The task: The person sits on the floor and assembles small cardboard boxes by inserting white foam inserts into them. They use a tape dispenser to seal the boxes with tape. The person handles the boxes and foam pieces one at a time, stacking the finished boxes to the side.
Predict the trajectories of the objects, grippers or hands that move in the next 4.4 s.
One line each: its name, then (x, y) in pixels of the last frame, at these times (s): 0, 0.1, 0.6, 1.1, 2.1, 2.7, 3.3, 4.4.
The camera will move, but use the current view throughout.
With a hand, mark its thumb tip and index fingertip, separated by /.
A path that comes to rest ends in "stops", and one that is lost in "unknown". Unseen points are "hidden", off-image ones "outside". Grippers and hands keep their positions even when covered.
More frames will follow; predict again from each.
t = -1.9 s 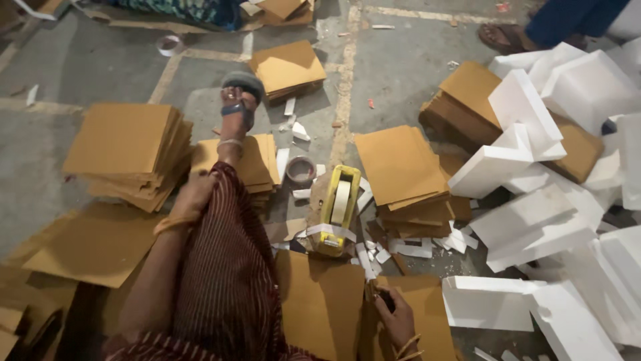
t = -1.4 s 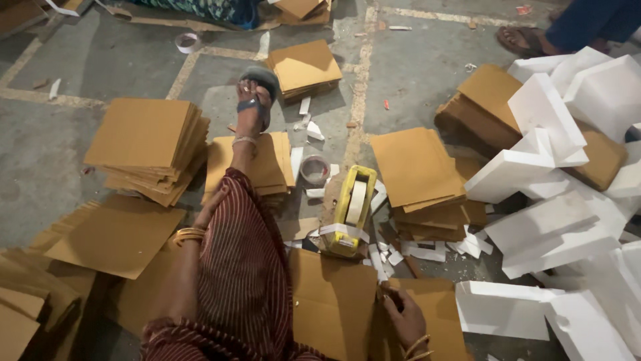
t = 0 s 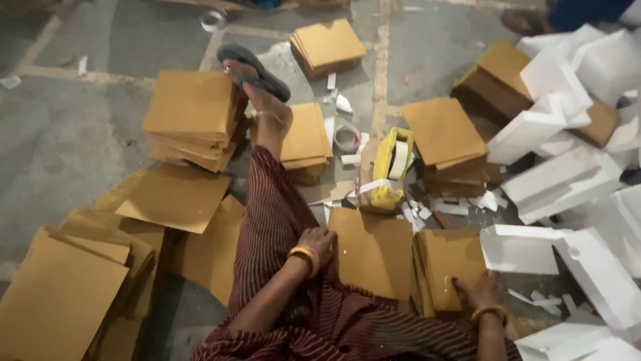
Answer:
left hand: (330, 249)/(331, 242) (330, 250)/(331, 241) (331, 251)/(332, 238) (331, 253)/(333, 240) (355, 311)/(357, 292) (360, 309)/(348, 298) (356, 302)/(346, 290) (349, 295)/(350, 291)
right hand: (450, 287)/(484, 276) (450, 282)/(487, 270) (449, 280)/(482, 270) (449, 283)/(487, 275) (391, 334)/(397, 326) (473, 354)/(483, 330) (377, 322)/(383, 308) (343, 270)/(354, 267)

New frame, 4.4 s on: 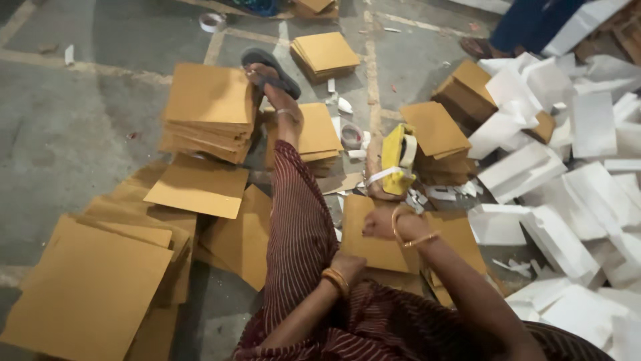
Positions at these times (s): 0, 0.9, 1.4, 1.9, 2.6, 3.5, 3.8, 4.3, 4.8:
left hand: (361, 267)/(360, 265) (361, 273)/(361, 269) (357, 267)/(353, 261) (355, 272)/(347, 264) (359, 272)/(349, 263) (362, 270)/(353, 259) (361, 270)/(351, 261) stops
right hand: (364, 236)/(372, 235) (367, 256)/(371, 257) (367, 274)/(364, 269) (412, 233)/(414, 231) (387, 83)/(448, 18) (373, 264)/(377, 258) stops

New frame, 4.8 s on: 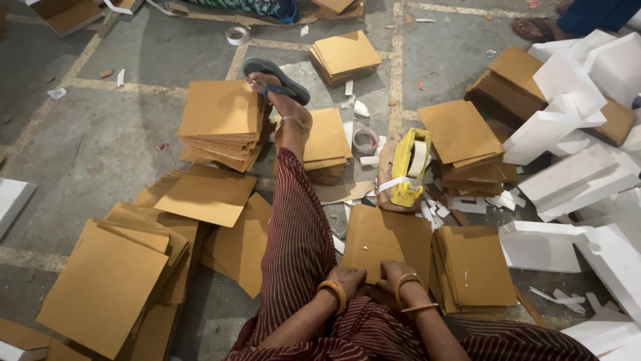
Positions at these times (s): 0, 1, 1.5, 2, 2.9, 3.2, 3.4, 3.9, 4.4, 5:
stack of brown cardboard sheets: (387, 246) (392, 248) (391, 243) (399, 246) (400, 250) (402, 245) (395, 246) (391, 241) (394, 249) (395, 248)
left hand: (368, 287)/(359, 278) (367, 258)/(355, 232) (374, 259)/(355, 224) (374, 241)/(358, 221) (363, 251)/(361, 227) (372, 248)/(363, 225) (370, 246)/(359, 229) (367, 249)/(353, 224) (368, 247)/(356, 231) (368, 249)/(363, 238)
right hand: (379, 282)/(387, 275) (412, 253)/(435, 242) (403, 245)/(423, 255) (418, 245)/(427, 247) (415, 267)/(416, 255) (422, 255)/(430, 240) (412, 243)/(425, 237) (409, 238)/(412, 240) (411, 246)/(425, 244) (412, 250)/(423, 252)

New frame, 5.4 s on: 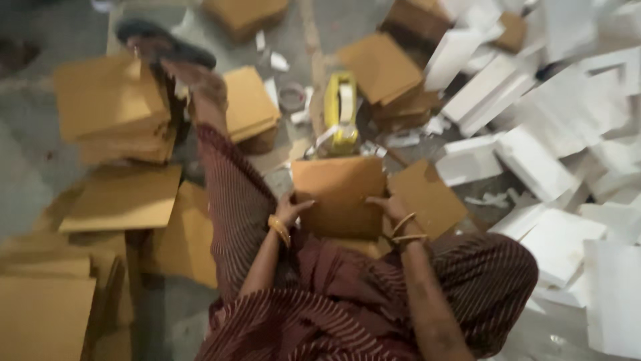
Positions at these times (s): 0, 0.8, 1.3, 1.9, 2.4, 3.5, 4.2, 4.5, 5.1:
stack of brown cardboard sheets: (339, 197) (330, 180) (328, 186) (337, 178) stops
white L-shaped foam piece: (469, 160) (469, 160) (469, 160) (469, 160) (452, 129) (339, 214) (335, 216) (334, 216) (346, 200)
creased brown cardboard sheet: (428, 199) (428, 199) (428, 199) (428, 199) (413, 176) stops
left hand: (311, 201)/(302, 189) (308, 198)/(295, 183) (310, 209)/(298, 190) (313, 213)/(295, 192) (310, 211)/(288, 184) (308, 189)/(306, 172) (315, 178)/(315, 173) (345, 190)/(338, 184) (338, 193)/(334, 172)
right hand: (368, 200)/(373, 183) (354, 195)/(359, 182) (347, 190)/(353, 183) (419, 156)/(427, 136) (473, 129)/(481, 117) (357, 205)/(357, 189) (355, 207)/(353, 188) (354, 209)/(353, 188) (352, 196)/(365, 176)

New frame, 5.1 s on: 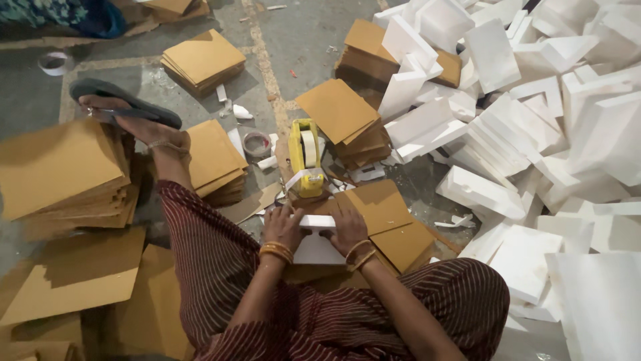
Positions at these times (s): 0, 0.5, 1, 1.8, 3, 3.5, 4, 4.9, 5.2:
white L-shaped foam piece: (317, 238) (316, 238) (311, 235) (308, 232) (312, 238) (312, 240) (309, 219) stops
creased brown cardboard sheet: (376, 207) (376, 207) (376, 207) (354, 205) (384, 234) (383, 231) (319, 248) (309, 239) (307, 246)
left hand: (308, 232)/(302, 211) (304, 231)/(300, 210) (309, 233)/(299, 217) (306, 229)/(297, 216) (308, 232)/(300, 218) (306, 232)/(299, 220) (305, 225)/(301, 219) (300, 227)/(293, 215) (295, 225)/(293, 217)
right hand: (322, 234)/(332, 212) (338, 211)/(339, 200) (339, 212)/(340, 200) (369, 206)/(363, 179) (399, 209)/(397, 204) (390, 231)/(382, 222) (334, 263)/(321, 253) (337, 226)/(343, 202) (331, 220)/(334, 197)

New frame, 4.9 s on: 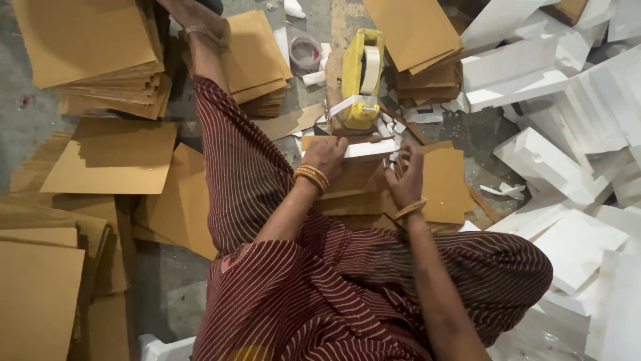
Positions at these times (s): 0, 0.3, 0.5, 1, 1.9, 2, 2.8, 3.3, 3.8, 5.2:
white L-shaped foam piece: (359, 151) (361, 153) (354, 149) (353, 150) (339, 141) (339, 141) (344, 139) (345, 144) (345, 141) (369, 149)
creased brown cardboard sheet: (355, 178) (349, 182) (348, 178) (345, 179) (343, 168) (344, 168) (342, 170) (347, 174) (347, 169) (366, 175)
left hand: (344, 161)/(340, 147) (338, 158)/(338, 149) (324, 159)/(318, 143) (334, 160)/(318, 142) (333, 141)/(334, 133) (332, 143)/(333, 132) (336, 144)/(337, 132) (334, 145)/(339, 127) (340, 145)/(341, 132) (331, 145)/(336, 133)
right hand: (383, 171)/(398, 146) (377, 162)/(387, 138) (383, 165)/(392, 140) (366, 164)/(379, 141) (356, 154)/(366, 130) (367, 150)/(371, 126) (367, 158)/(364, 159) (380, 149)/(385, 145) (366, 129)/(362, 129) (380, 96)/(378, 97)

